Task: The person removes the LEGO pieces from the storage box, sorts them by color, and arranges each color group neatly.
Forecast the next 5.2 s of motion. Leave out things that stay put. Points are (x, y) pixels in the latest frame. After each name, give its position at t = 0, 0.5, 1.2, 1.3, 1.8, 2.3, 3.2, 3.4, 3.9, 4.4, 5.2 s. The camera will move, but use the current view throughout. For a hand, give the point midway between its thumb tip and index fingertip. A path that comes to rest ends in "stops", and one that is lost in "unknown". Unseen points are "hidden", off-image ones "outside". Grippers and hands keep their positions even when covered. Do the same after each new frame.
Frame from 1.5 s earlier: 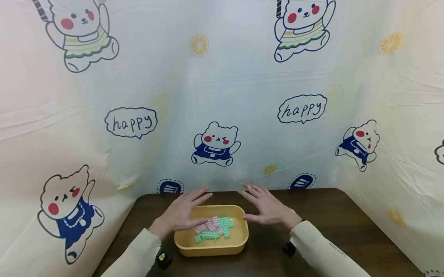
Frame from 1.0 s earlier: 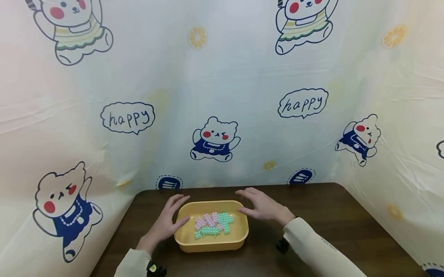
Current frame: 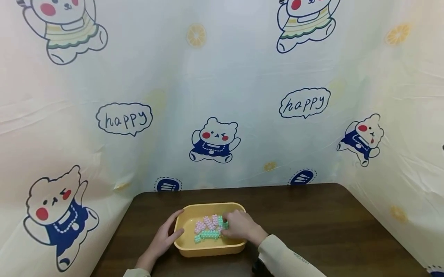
mint green LEGO brick: (225, 226) (226, 227) (226, 227) (226, 227) (228, 221) (238, 208) (255, 206) (255, 209) (254, 213) stops
right hand: (216, 228) (218, 231) (218, 230) (218, 230) (219, 222) (231, 211) (248, 208) (249, 211) (248, 214) (249, 217) (247, 213)

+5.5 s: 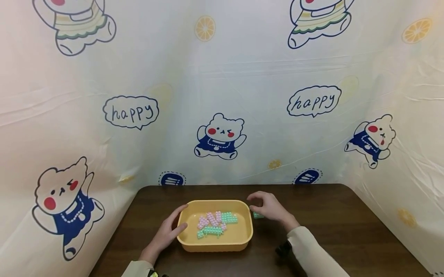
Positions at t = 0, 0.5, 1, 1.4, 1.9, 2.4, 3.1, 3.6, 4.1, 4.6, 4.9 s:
mint green LEGO brick: (232, 220) (232, 220) (232, 220) (231, 220) (230, 220) (230, 220) (230, 221) (230, 221) (231, 217) (236, 207) (244, 202)
right hand: (242, 205) (226, 211) (222, 215) (225, 218) (226, 220) (226, 221) (226, 221) (226, 222) (225, 220) (229, 209) (237, 204)

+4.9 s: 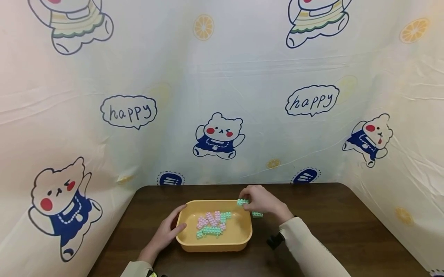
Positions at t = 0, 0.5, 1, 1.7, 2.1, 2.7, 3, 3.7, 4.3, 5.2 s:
mint green LEGO brick: (243, 202) (254, 202) (259, 209) (259, 220) stops
right hand: (235, 204) (247, 204) (253, 210) (254, 221) (254, 222) (253, 223) (253, 223) (249, 212) (228, 208) (213, 219)

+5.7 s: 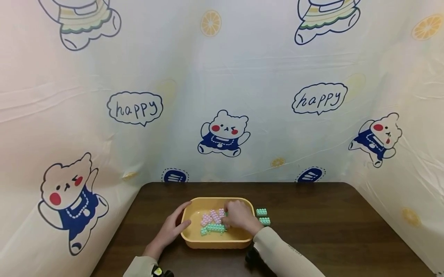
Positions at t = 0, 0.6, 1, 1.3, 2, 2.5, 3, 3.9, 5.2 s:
mint green LEGO brick: (226, 215) (226, 215) (226, 215) (227, 214) (228, 209) (232, 204) (244, 198) (269, 200) (274, 210)
right hand: (217, 218) (218, 217) (218, 218) (220, 218) (223, 211) (229, 206) (240, 200) (266, 200) (270, 210)

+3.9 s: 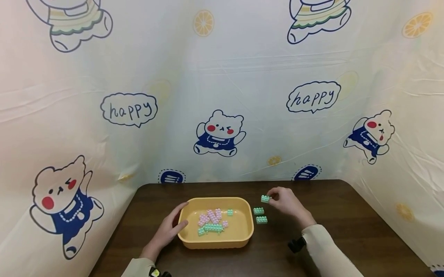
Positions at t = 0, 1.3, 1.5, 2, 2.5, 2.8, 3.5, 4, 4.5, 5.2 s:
mint green LEGO brick: (266, 199) (270, 209) stops
right hand: (263, 199) (267, 209) (267, 209) (267, 210) (267, 208) (265, 204) (245, 195) (226, 204) (221, 210) (223, 215)

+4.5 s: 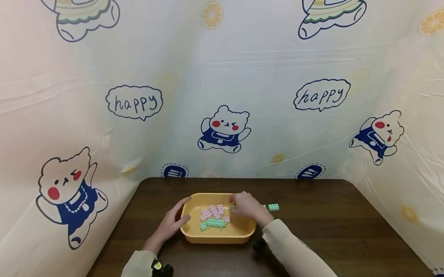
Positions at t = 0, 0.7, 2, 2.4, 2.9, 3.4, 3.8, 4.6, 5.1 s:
small mint green LEGO brick: (232, 208) (230, 209) (232, 202) (246, 192) (266, 188) (280, 195) (284, 199) (286, 206) (286, 206)
right hand: (224, 206) (225, 212) (224, 203) (238, 193) (258, 189) (273, 194) (277, 198) (280, 205) (280, 207)

